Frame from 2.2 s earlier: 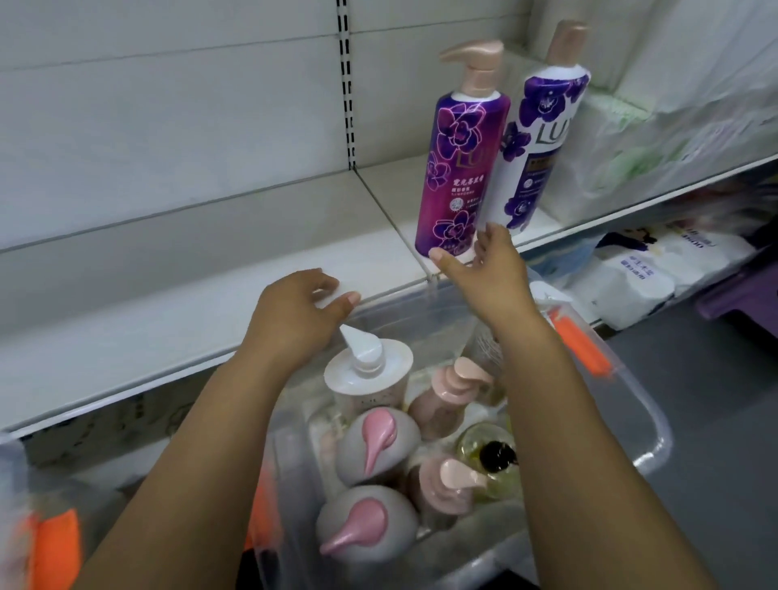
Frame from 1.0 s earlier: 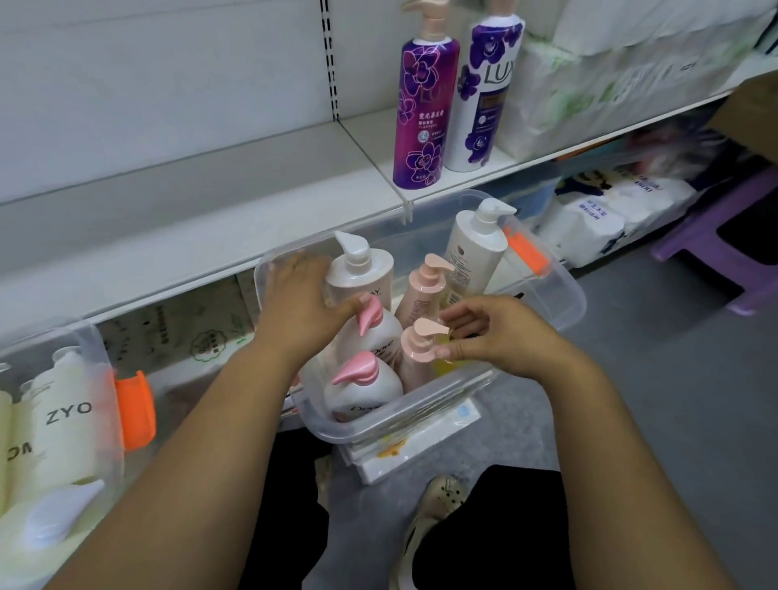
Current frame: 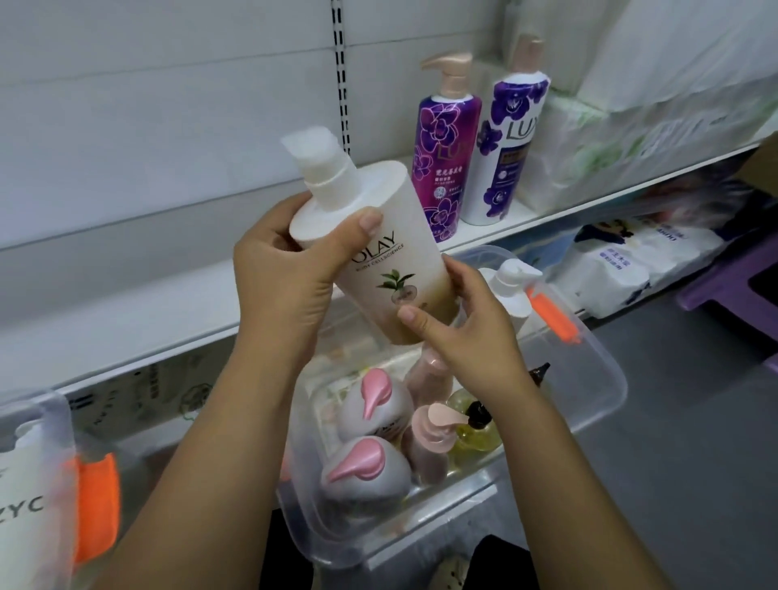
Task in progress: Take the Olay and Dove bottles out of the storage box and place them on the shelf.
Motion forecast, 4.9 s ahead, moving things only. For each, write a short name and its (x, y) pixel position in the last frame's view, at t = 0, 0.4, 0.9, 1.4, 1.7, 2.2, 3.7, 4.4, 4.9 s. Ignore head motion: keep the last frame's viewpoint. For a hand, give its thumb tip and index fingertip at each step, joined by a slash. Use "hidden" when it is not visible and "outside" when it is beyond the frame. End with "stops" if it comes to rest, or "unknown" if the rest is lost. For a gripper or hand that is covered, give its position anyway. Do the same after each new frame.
white Olay pump bottle with green leaf: (379, 253) (366, 254) (346, 227) (347, 165) (351, 181) (364, 182) (362, 178) (361, 158) (361, 158)
white Olay pump bottle with pink flowers: (508, 302) (508, 302) (508, 302) (508, 302) (508, 302) (508, 302) (488, 313) (525, 212) (437, 204)
left hand: (367, 216)/(342, 199) (344, 208)/(359, 212) (353, 195)/(362, 198) (375, 187)/(345, 157) (376, 214)/(355, 185) (376, 249)/(358, 208) (369, 245)/(338, 208) (512, 312)/(441, 203) (455, 297)/(442, 253)
right hand: (397, 312)/(434, 259) (379, 301)/(384, 300) (360, 265)/(363, 268) (385, 216)/(387, 202) (387, 233)/(393, 215) (392, 261)/(403, 247) (475, 307)/(506, 295) (539, 177)/(559, 192) (472, 160)/(454, 175)

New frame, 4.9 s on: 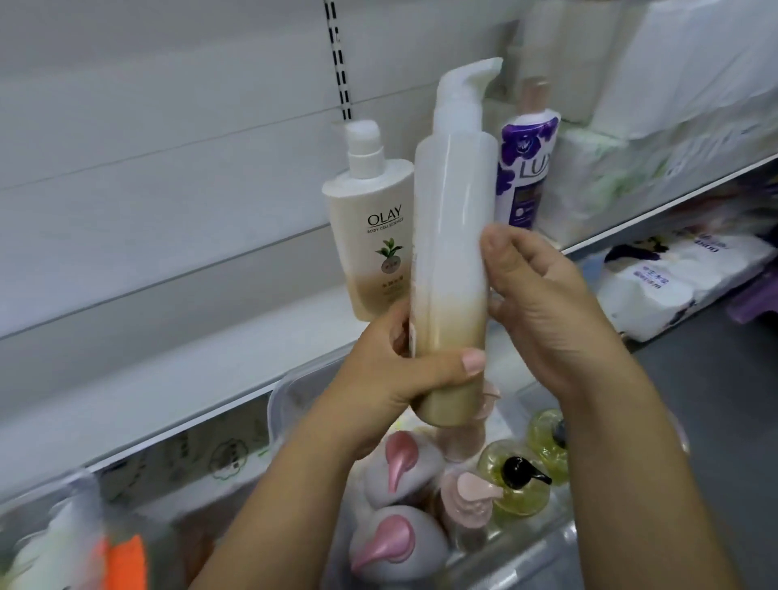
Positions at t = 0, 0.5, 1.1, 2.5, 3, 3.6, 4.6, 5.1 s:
white Olay pump bottle with pink flowers: (451, 274) (357, 341) (233, 277) (277, 271) stops
left hand: (479, 370)/(461, 315) (373, 382)/(366, 323) (271, 309)/(245, 277) (295, 306)/(276, 274) (294, 310)/(276, 276) (297, 311)/(274, 290) (480, 466)/(451, 437) (431, 443)/(429, 442)
right hand: (484, 233)/(467, 235) (334, 326)/(355, 289) (332, 356)/(347, 321) (332, 389)/(344, 332) (327, 388)/(343, 330) (334, 373)/(351, 322) (506, 487)/(510, 437) (453, 432)/(460, 393)

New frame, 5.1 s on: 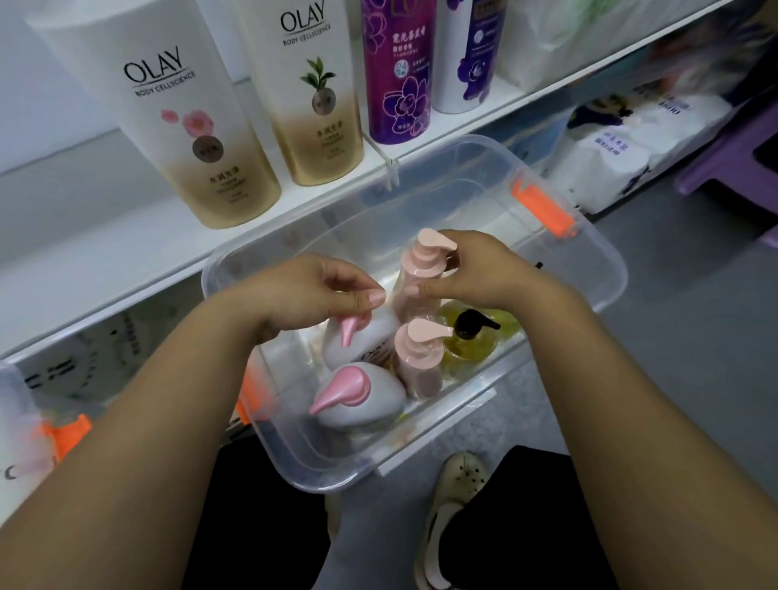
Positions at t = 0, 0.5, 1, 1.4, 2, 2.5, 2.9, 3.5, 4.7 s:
white Dove bottle with pink pump: (360, 338) (360, 338) (360, 338) (360, 338) (360, 333) (351, 327) (345, 320) (281, 279) (43, 214)
slim pale pink pump bottle: (417, 283) (417, 266) (401, 207) (362, 189) (416, 242) (406, 286) (394, 301) stops
left hand: (383, 298)/(382, 300) (375, 268)/(371, 283) (421, 288)/(382, 193) (353, 258)/(342, 206) (389, 333)/(362, 293) (358, 284)/(335, 278) (343, 276)/(322, 274) (184, 191)/(186, 199) (82, 255)/(41, 217)
right hand: (407, 291)/(414, 255) (407, 247)/(417, 226) (426, 121)/(422, 157) (393, 136)/(390, 140) (402, 225)/(420, 186) (388, 293)/(402, 249) (405, 266)/(424, 192) (273, 308)/(276, 222) (174, 268)/(180, 223)

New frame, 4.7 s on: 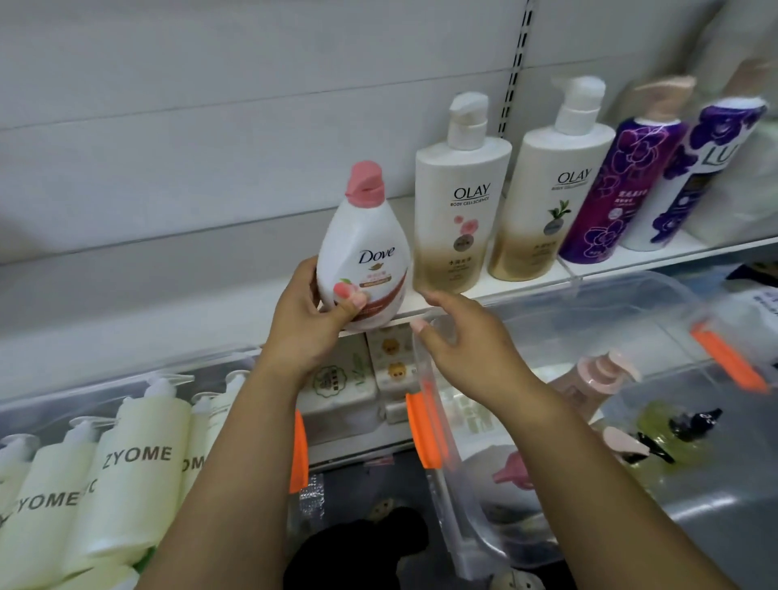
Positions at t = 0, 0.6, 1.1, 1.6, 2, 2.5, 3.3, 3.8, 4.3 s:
white Dove bottle with pink pump: (363, 263) (360, 226) (367, 219) stops
white Dove bottle with pink pump: (501, 480) (501, 480) (501, 480) (501, 475) (490, 465) (501, 423) (495, 341) (369, 281) (372, 261)
left hand: (364, 294)/(344, 261) (360, 257)/(341, 229) (341, 253)/(315, 250) (557, 517)/(530, 449) (530, 460)/(512, 424) (532, 396)/(514, 371) (510, 375)/(493, 343) (388, 309)/(357, 280) (374, 280)/(362, 249)
right hand: (419, 321)/(423, 287) (409, 319)/(414, 304) (474, 327)/(464, 326) (568, 465)/(565, 424) (575, 467)/(570, 417) (553, 466)/(551, 404) (530, 371)/(522, 340) (422, 323)/(443, 280) (418, 334)/(433, 297)

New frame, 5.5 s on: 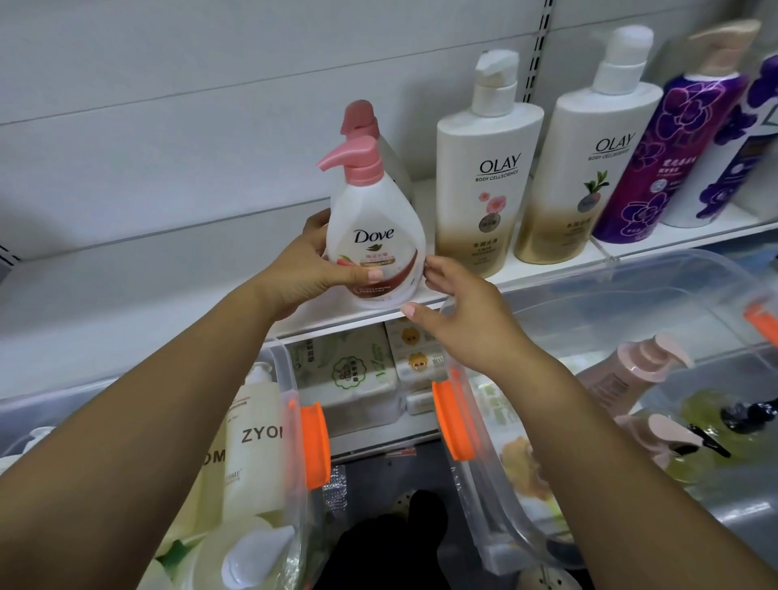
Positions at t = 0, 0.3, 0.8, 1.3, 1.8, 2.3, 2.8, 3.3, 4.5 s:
slim pale pink pump bottle: (644, 440) (644, 440) (644, 440) (644, 440) (642, 467) (633, 447) (604, 366) (503, 324) (273, 249)
left hand: (386, 279)/(377, 225) (377, 276)/(364, 220) (387, 273)/(364, 228) (404, 304)/(348, 291) (664, 475)/(646, 405) (648, 448)/(650, 407) (583, 285)/(572, 309) (499, 287)/(482, 278) (283, 258)/(264, 233)
right hand: (406, 307)/(419, 255) (403, 259)/(417, 232) (413, 249)/(407, 241) (493, 287)/(488, 279) outside (693, 394)/(696, 411) (633, 362)/(589, 365) (517, 351)/(517, 317) (377, 320)/(383, 307)

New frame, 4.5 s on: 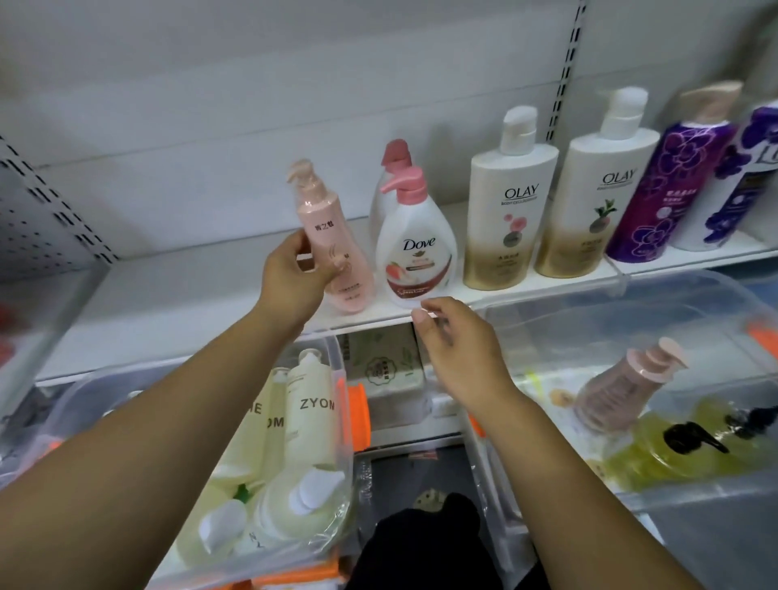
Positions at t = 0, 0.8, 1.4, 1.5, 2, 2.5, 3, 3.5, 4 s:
slim pale pink pump bottle: (620, 392) (620, 392) (620, 392) (620, 392) (620, 392) (627, 390) (623, 386) (628, 327) (549, 365)
slim pale pink pump bottle: (336, 252) (337, 229) (338, 225) stops
left hand: (343, 259)/(328, 239) (343, 269)/(328, 255) (348, 267)/(322, 252) (348, 265)/(314, 257) (502, 313)/(461, 322) (519, 335)/(474, 337) (518, 328)/(469, 335) (651, 392)/(606, 313) (560, 371)/(557, 363)
right hand: (417, 310)/(420, 302) (406, 321)/(414, 320) (411, 315)/(412, 314) (426, 308)/(424, 312) (575, 354)/(598, 376) (634, 382)/(669, 367) (626, 369)/(641, 355) (653, 284)/(651, 292) (574, 296)/(555, 304)

